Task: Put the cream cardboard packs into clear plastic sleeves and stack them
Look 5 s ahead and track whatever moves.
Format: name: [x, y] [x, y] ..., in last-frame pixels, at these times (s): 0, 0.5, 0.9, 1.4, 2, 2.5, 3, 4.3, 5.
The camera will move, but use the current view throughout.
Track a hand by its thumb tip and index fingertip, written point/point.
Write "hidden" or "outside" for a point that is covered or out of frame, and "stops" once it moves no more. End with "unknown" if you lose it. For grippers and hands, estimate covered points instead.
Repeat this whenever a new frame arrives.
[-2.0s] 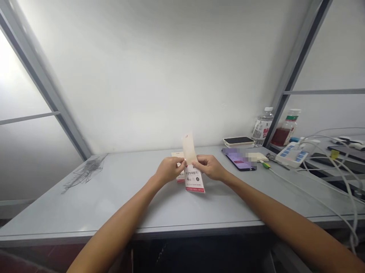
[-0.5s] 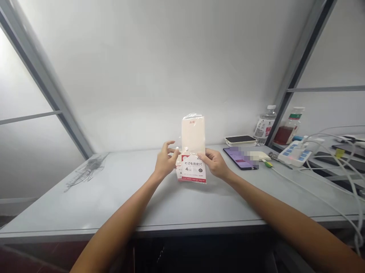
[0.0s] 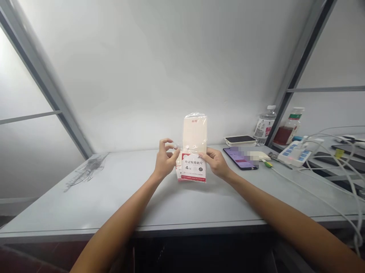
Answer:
cream cardboard pack with red label: [194, 149] [193, 150] [189, 150] [160, 167] [156, 165] stops
cream cardboard pack with red label: [179, 169] [179, 169] [179, 169] [179, 169] [185, 164] [193, 157] [193, 161] [196, 151] [191, 152]
clear plastic sleeve: [194, 147] [193, 148] [194, 149] [216, 163] [214, 167] hidden hidden hidden hidden
clear plastic sleeve: hidden hidden hidden [185, 166] [185, 164] [194, 157] [194, 161] [197, 150] [194, 150]
left hand: [179, 149]/[173, 144] [178, 149]/[180, 147] [180, 148]/[180, 153] [156, 161]/[151, 161] [178, 167]/[175, 171] [188, 162]/[186, 164] [189, 162]/[189, 167] [183, 155]/[185, 154] [182, 152]/[182, 157]
right hand: [199, 153]/[199, 159] [200, 154]/[200, 161] [203, 147]/[201, 158] [216, 156]/[216, 155] [202, 154]/[203, 155] [193, 161]/[193, 164] [194, 165]/[195, 169] [199, 154]/[199, 160] [196, 152]/[199, 158]

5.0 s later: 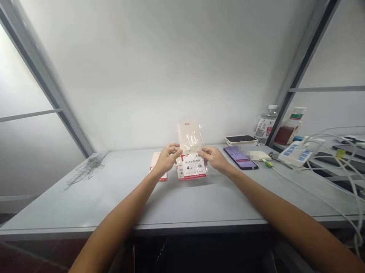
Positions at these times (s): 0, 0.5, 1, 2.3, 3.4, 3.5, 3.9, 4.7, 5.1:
cream cardboard pack with red label: [191, 150] [188, 150] [188, 152] [156, 165] stops
cream cardboard pack with red label: [181, 170] hidden hidden [184, 164] [193, 156] [193, 156] [193, 160] [191, 156] [190, 157]
clear plastic sleeve: [194, 149] [194, 150] [196, 151] [215, 162] hidden hidden hidden hidden hidden
clear plastic sleeve: [181, 170] hidden hidden [184, 164] [193, 156] [193, 156] [193, 160] [191, 156] [190, 157]
left hand: [182, 150]/[182, 156] [180, 149]/[179, 155] [179, 150]/[179, 156] [183, 166]/[176, 167] [189, 159]/[187, 168] [189, 160]/[186, 169] unknown
right hand: [197, 151]/[199, 157] [195, 150]/[199, 159] [198, 149]/[199, 159] [213, 148]/[214, 149] [195, 160]/[192, 164] [195, 160]/[193, 165] [194, 161]/[198, 170] [193, 163]/[192, 169] [192, 163]/[193, 170]

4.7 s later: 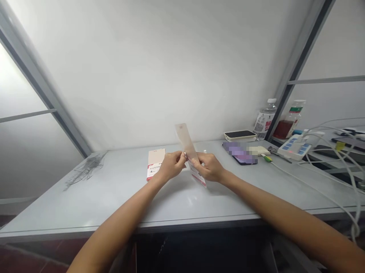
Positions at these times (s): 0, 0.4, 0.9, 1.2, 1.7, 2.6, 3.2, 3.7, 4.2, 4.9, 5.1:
cream cardboard pack with red label: [190, 154] [189, 155] [194, 148] [194, 146] [191, 149] [159, 162] [160, 167] [159, 162] [157, 159] [187, 148] [181, 147]
clear plastic sleeve: [190, 154] [189, 155] [194, 146] [194, 145] [194, 148] [215, 159] [215, 162] [215, 160] [214, 157] [205, 147] [202, 146]
left hand: [186, 154]/[188, 163] [184, 156]/[185, 163] [179, 152]/[180, 145] [179, 148]/[175, 140] [180, 147]/[180, 151] [155, 151]/[152, 155] [166, 153]/[168, 156] [163, 156]/[155, 162] [160, 161]/[151, 159] [185, 154]/[186, 149] [179, 151]/[178, 143]
right hand: [193, 160]/[192, 166] [192, 160]/[192, 168] [196, 151]/[194, 157] [197, 151]/[192, 152] [198, 144]/[195, 153] [213, 147]/[215, 147] [201, 155]/[197, 156] [212, 156]/[221, 158] [217, 152]/[220, 155] [204, 141]/[207, 145] [200, 145]/[204, 149]

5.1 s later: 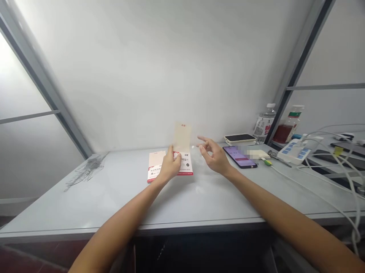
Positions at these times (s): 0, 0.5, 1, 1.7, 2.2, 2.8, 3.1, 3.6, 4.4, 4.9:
cream cardboard pack with red label: [182, 149] [188, 148] [185, 145] [185, 147] [190, 147] [195, 151] [197, 150] [198, 157] [197, 158] [194, 159]
clear plastic sleeve: [202, 149] [210, 142] [208, 146] [204, 150] [201, 148] [197, 150] [198, 150] [198, 156] [197, 157] [194, 158]
left hand: [180, 154]/[179, 146] [185, 152]/[185, 144] [182, 150]/[180, 143] [183, 150]/[180, 140] [185, 151]/[185, 145] [191, 159]/[184, 160] [187, 152]/[189, 157] [192, 160]/[186, 160] [192, 158]/[191, 165] [189, 156]/[186, 163]
right hand: [201, 148]/[205, 152] [217, 137]/[218, 140] [213, 138]/[202, 135] [207, 140]/[196, 138] [205, 141]/[195, 138] [202, 147]/[195, 148] [202, 146]/[196, 148] [196, 155]/[192, 160] [196, 157]/[189, 163] [192, 158]/[192, 164]

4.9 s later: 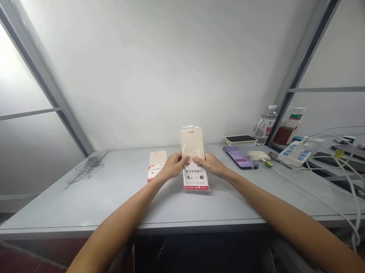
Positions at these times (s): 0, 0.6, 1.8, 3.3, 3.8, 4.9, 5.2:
cream cardboard pack with red label: [157, 164] [157, 164] [161, 161] [182, 146] [186, 149] [182, 147] [181, 148]
cream cardboard pack with red label: [194, 159] [182, 164] [186, 176] stops
clear plastic sleeve: hidden hidden [215, 162] [202, 142] [206, 141] [205, 153] [202, 153]
clear plastic sleeve: [194, 158] [182, 164] [186, 164] hidden hidden hidden hidden
left hand: [189, 156]/[186, 163] [180, 153]/[175, 153] [163, 164]/[156, 162] [182, 149]/[182, 144] [186, 153]/[187, 149] [181, 148]/[176, 141] [180, 148]/[175, 139]
right hand: [192, 157]/[192, 163] [196, 161]/[196, 161] [213, 163]/[222, 163] [210, 150]/[202, 138] [211, 145]/[205, 135] [208, 145]/[199, 138] [204, 147]/[196, 140]

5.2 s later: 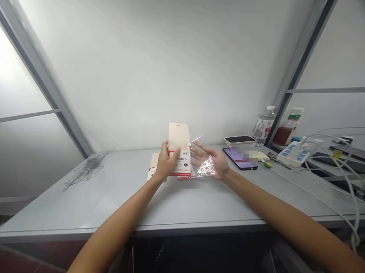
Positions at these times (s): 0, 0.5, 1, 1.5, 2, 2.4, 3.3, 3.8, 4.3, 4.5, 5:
cream cardboard pack with red label: [179, 149] [179, 148] [183, 151] [192, 156] [192, 158] [193, 157] [193, 160] [189, 161] [183, 162] [183, 166] [183, 166]
clear plastic sleeve: [201, 155] [199, 155] [195, 152] [194, 153] [193, 157] [194, 155] [193, 160] [189, 161] [183, 162] [183, 166] [183, 166]
left hand: [179, 149]/[174, 141] [178, 147]/[175, 138] [180, 149]/[180, 143] [190, 162]/[187, 153] [187, 154]/[186, 159] [178, 146]/[185, 155] [188, 155]/[187, 166] [186, 153]/[185, 162] [178, 153]/[174, 164] [176, 158]/[169, 163] unknown
right hand: [203, 149]/[194, 141] [199, 152]/[190, 145] [196, 154]/[190, 151] [194, 155]/[188, 154] [194, 158]/[188, 158] [194, 156]/[189, 156] [194, 159]/[190, 159] [192, 160]/[192, 164] [191, 159]/[191, 163] [196, 158]/[198, 162] [207, 162]/[217, 163]

